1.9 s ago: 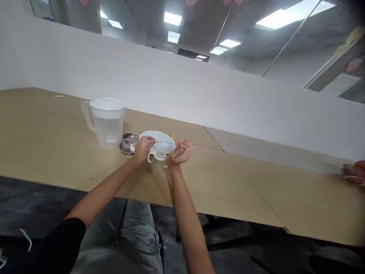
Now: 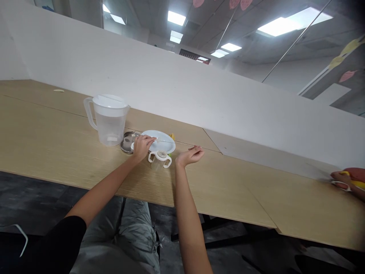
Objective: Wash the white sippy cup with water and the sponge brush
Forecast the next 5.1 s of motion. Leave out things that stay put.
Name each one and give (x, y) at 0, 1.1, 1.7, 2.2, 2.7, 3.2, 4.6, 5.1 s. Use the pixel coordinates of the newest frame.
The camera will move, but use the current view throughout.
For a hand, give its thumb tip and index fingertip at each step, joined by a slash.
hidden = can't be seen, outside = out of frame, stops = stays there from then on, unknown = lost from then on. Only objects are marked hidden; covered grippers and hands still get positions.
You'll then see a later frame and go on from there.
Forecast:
thin wire straw brush: (178, 145) (172, 146) (170, 146) (170, 146) (170, 146) (171, 146) hidden hidden
clear straw with round valve disc: (157, 140) (151, 142) (157, 136) (159, 138) (160, 140) (160, 151) (162, 155) hidden
white screw lid with spout: (133, 145) (133, 145) (133, 145) (133, 145) (133, 145) (133, 145) (138, 131) (157, 142)
left hand: (154, 140)/(156, 139) (154, 141)/(154, 142) (161, 136)/(161, 137) (164, 140)/(163, 141) (164, 144)/(164, 146) (161, 150)/(159, 155) (137, 132)/(137, 129) (155, 148)/(155, 144)
right hand: (202, 148)/(194, 149) (186, 143)/(181, 144) (180, 144)/(176, 146) (180, 144)/(175, 147) (180, 144)/(176, 147) (180, 144)/(176, 147) (189, 145)/(188, 143) (156, 153)/(161, 138)

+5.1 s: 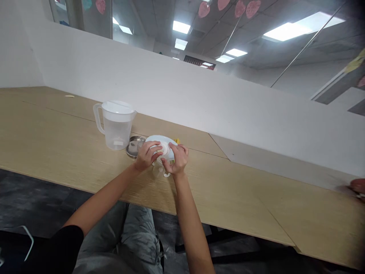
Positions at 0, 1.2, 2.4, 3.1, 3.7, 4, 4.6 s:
white screw lid with spout: (163, 148) (173, 159) (167, 154) (166, 157) stops
left hand: (161, 154)/(161, 149) (168, 156)/(169, 156) (168, 164)/(165, 147) (170, 165)/(165, 149) (169, 165)/(163, 153) stops
right hand: (162, 158)/(167, 144) (178, 161)/(169, 156) (167, 151)/(168, 148) (168, 153)/(164, 152) (177, 146)/(170, 153) (171, 148)/(169, 153) (169, 156)/(167, 151)

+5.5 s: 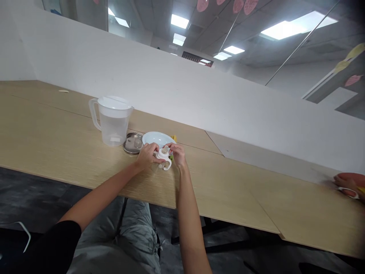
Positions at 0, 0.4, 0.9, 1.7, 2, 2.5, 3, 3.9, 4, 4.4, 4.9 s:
clear dome cap: (131, 142) (131, 142) (131, 142) (131, 142) (131, 142) (132, 139) (134, 137) (167, 149) (167, 148) (165, 148) (163, 148)
left hand: (166, 159)/(157, 152) (165, 159)/(159, 149) (165, 160)/(158, 147) (167, 164)/(162, 147) (168, 164)/(162, 147) (142, 137)/(145, 135) (141, 143)/(142, 136) (164, 153)/(170, 142) (164, 153)/(168, 140) (163, 153)/(165, 141) (161, 157)/(159, 141)
right hand: (171, 147)/(171, 153) (170, 148)/(169, 148) (162, 154)/(162, 145) (161, 157)/(162, 146) (160, 157)/(162, 145) (177, 147)/(169, 138) (176, 141)/(172, 140) (165, 151)/(167, 140) (166, 150)/(166, 142) (166, 150)/(167, 143) (161, 153)/(168, 143)

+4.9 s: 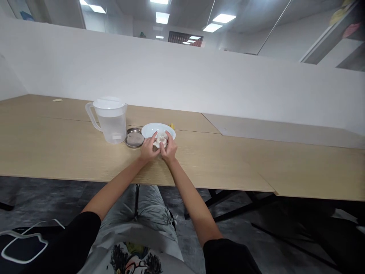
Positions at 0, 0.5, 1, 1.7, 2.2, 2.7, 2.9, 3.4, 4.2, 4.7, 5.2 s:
white screw lid with spout: (160, 142) (160, 142) (160, 142) (160, 142) (160, 142) (160, 142) (160, 142) (162, 141) (163, 142) (163, 141) (167, 138)
clear dome cap: (161, 138) (162, 137) (162, 137) (167, 135) (176, 133) (172, 136) (169, 136) hidden hidden hidden hidden
right hand: (161, 143)/(165, 132) (161, 142)/(167, 132) (161, 142)/(166, 132) (165, 140)/(173, 129) (173, 135)/(180, 128) (173, 138)/(173, 132) (171, 137)/(169, 134) (159, 141)/(163, 137) (166, 143)/(167, 133) (161, 142)/(163, 136) (167, 138)/(168, 133)

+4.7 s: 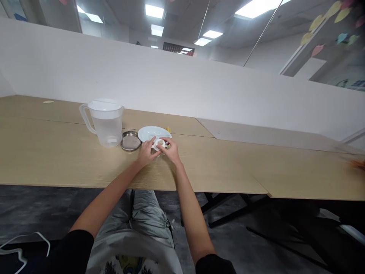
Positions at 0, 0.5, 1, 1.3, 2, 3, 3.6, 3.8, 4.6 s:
white screw lid with spout: (160, 143) (165, 140) (176, 137) (184, 135) (172, 137) (170, 138) (171, 141) (171, 142) hidden
right hand: (158, 144)/(159, 139) (164, 141)/(164, 136) (178, 139)/(175, 133) (187, 137)/(183, 131) (172, 137)/(175, 134) (173, 134)/(172, 134) (175, 133)/(172, 137) (176, 133)/(172, 139) (157, 136)/(162, 136)

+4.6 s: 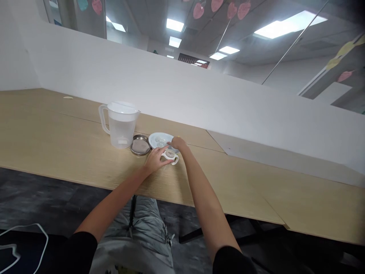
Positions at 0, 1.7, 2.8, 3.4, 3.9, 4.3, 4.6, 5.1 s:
clear plastic pitcher with white lid: (122, 125) hidden (158, 125) (156, 129) (137, 125) (126, 123) (125, 123) (121, 123)
right hand: (167, 142)/(172, 143) (183, 155)/(181, 157) (182, 156)/(180, 157) stops

